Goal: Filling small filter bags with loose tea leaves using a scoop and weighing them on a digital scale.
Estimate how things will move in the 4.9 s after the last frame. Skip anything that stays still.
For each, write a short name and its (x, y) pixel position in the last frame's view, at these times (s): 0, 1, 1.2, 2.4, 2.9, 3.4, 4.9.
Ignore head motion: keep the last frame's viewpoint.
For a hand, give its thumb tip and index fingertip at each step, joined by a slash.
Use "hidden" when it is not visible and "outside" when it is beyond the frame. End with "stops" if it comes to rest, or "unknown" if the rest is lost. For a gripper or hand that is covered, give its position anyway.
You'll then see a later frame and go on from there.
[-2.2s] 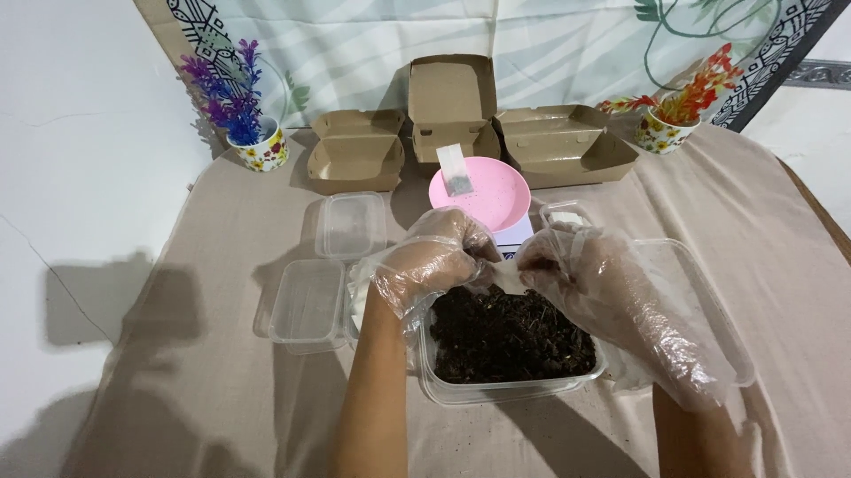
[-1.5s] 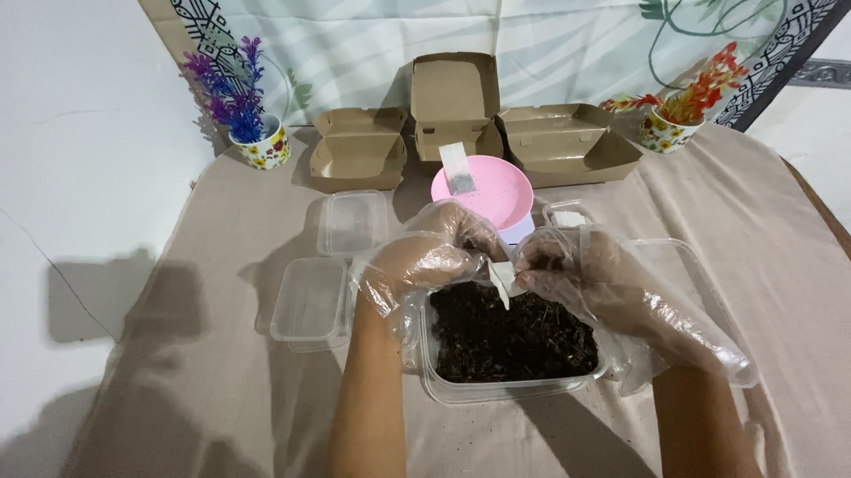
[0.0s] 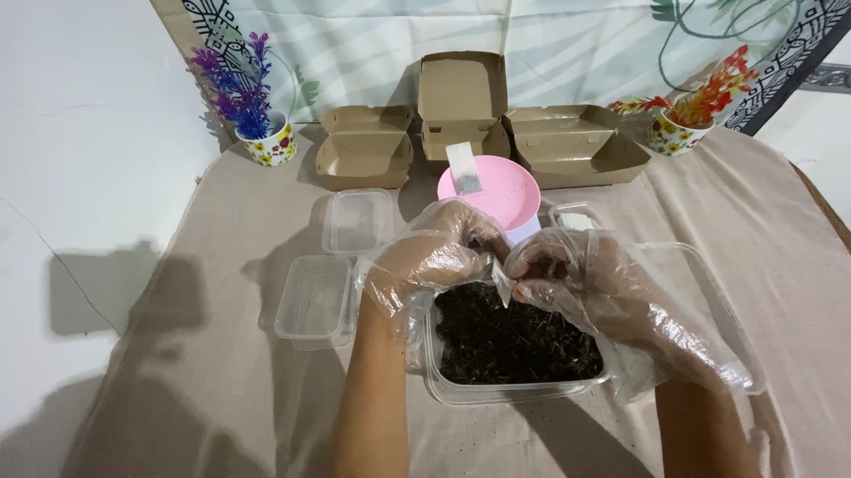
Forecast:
small white filter bag: (503, 283) (504, 282) (503, 281) (510, 264) (508, 270) (525, 238) (530, 230)
left hand: (470, 270)/(509, 275) (498, 263)/(513, 263) (497, 257)/(511, 262) (502, 252)/(513, 243) (481, 255)/(524, 234) (490, 248)/(510, 223) (515, 252)/(515, 239)
right hand: (523, 287)/(515, 279) (524, 268)/(516, 281) (536, 270)/(522, 277) (601, 211)/(557, 192) (558, 245)/(523, 231) (623, 242)/(592, 230) (601, 250)/(559, 240)

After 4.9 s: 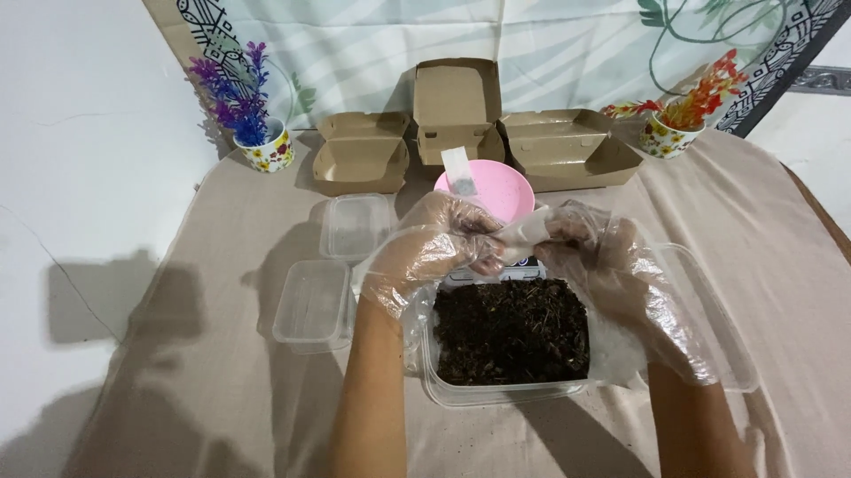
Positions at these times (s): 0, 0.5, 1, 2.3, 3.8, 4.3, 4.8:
small white filter bag: (524, 235) (526, 246) (533, 252) (528, 256) (518, 224) (517, 227) (517, 233)
left hand: (508, 258)/(508, 245) (508, 269)/(510, 245) (487, 259)/(505, 239) (516, 269)/(489, 266) (500, 252)/(494, 239) (492, 249)/(490, 241) (495, 254)/(488, 234)
right hand: (596, 254)/(554, 245) (573, 240)/(532, 242) (542, 264)/(535, 222) (549, 271)/(550, 263) (446, 329)/(447, 317) (465, 307)/(472, 315) (450, 298)/(459, 304)

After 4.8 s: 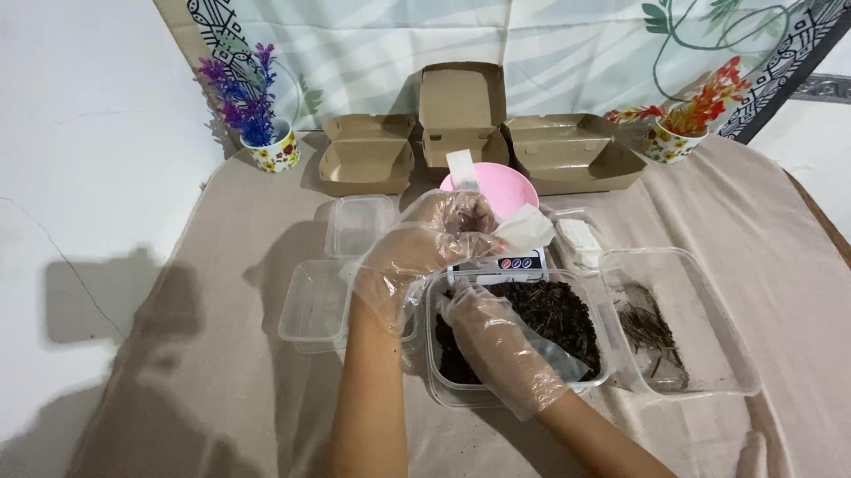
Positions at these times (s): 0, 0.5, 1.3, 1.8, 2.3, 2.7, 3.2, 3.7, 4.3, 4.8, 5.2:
small white filter bag: (524, 230) (521, 233) (518, 242) (538, 266) (536, 272) (542, 272) (538, 266) (517, 232) stops
left hand: (503, 251)/(495, 231) (476, 252)/(474, 202) (498, 255)/(488, 250) (520, 276)/(516, 265) (495, 274)/(506, 245) (443, 263)/(497, 251) (519, 275)/(513, 266) (507, 249)/(496, 236) (506, 246)/(493, 235) stops
right hand: (455, 296)/(464, 302) (473, 288)/(467, 293) (539, 296)/(524, 288) (563, 266)/(562, 255) (571, 261)/(553, 261) (576, 261)/(560, 261) (577, 261)/(562, 259) (518, 319)/(473, 306) (466, 355)/(455, 321) (487, 310)/(478, 320) (474, 320)/(473, 320)

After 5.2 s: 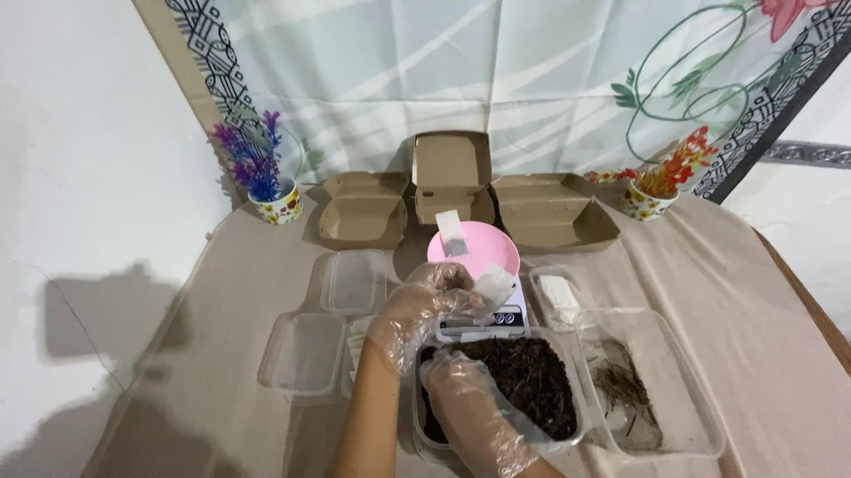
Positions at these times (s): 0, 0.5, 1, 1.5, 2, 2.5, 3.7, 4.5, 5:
small white filter bag: (492, 288) (493, 282) (498, 279) (470, 243) (487, 303) (497, 323) (502, 329) (489, 306) (487, 305)
left hand: (484, 300)/(474, 294) (485, 299)/(478, 292) (493, 292)/(485, 282) (462, 257)/(455, 250) (474, 316)/(466, 304) (477, 330)/(476, 322) (457, 333)/(479, 311) (477, 321)/(465, 312) (473, 319)/(466, 309)
right hand: (459, 366)/(458, 366) (470, 370)/(453, 365) (500, 344)/(491, 336) (513, 315)/(515, 308) (533, 306)/(534, 300) (519, 311)/(520, 306) (527, 315)/(508, 316) (462, 391)/(440, 367) (437, 396)/(449, 350)

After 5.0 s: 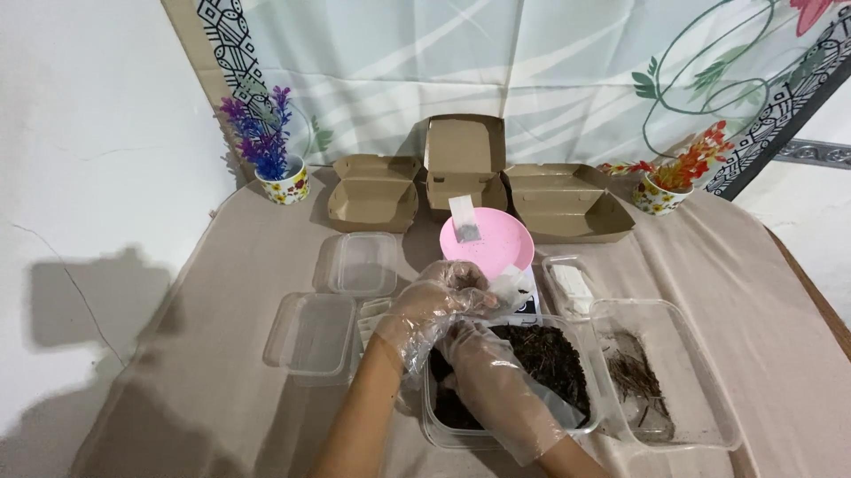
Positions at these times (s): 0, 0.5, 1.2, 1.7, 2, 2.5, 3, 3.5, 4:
small white filter bag: (509, 289) (511, 287) (507, 289) (530, 316) (529, 319) (533, 323) (535, 318) (529, 304) (534, 305)
left hand: (494, 303)/(487, 292) (498, 303)/(486, 294) (495, 303)/(484, 293) (503, 318)/(502, 310) (501, 324)/(506, 308) (493, 327)/(510, 312) (498, 327)/(509, 310) (506, 312)/(504, 288) (496, 334)/(521, 316)
right hand: (447, 382)/(462, 336) (472, 348)/(459, 332) (465, 368)/(447, 364) (566, 316)/(558, 307) (555, 316)/(543, 308) (568, 311)/(549, 311) (574, 313)/(557, 305) (545, 326)/(544, 317) (553, 302)/(547, 310)

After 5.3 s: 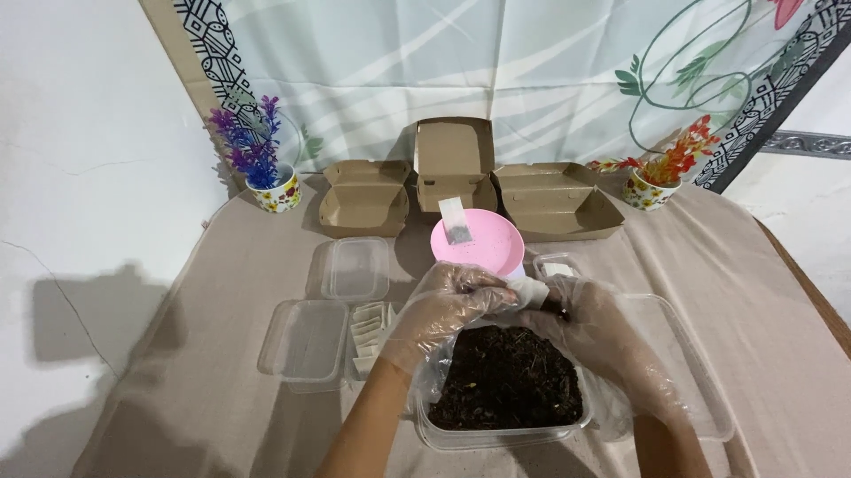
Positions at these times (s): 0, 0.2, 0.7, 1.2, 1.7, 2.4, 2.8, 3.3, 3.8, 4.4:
small white filter bag: (527, 293) (524, 293) (523, 297) (518, 288) (508, 277) (522, 337) (523, 347) (520, 349) (520, 303) (503, 282)
left hand: (508, 294)/(512, 290) (503, 288)/(509, 286) (503, 289)/(502, 294) (498, 285)/(502, 288) (499, 288)/(497, 287) (488, 306)/(485, 309) (494, 311)/(484, 313) (497, 310)/(487, 312) (496, 280)/(496, 293) (494, 279)/(496, 279)
right hand: (513, 310)/(526, 317) (507, 318)/(526, 330) (502, 309)/(504, 330) (508, 310)/(498, 299) (523, 296)/(517, 285) (528, 329)/(530, 325) (536, 341)/(549, 350) (537, 340)/(535, 343) (528, 302)/(523, 302) (519, 293)/(497, 288)

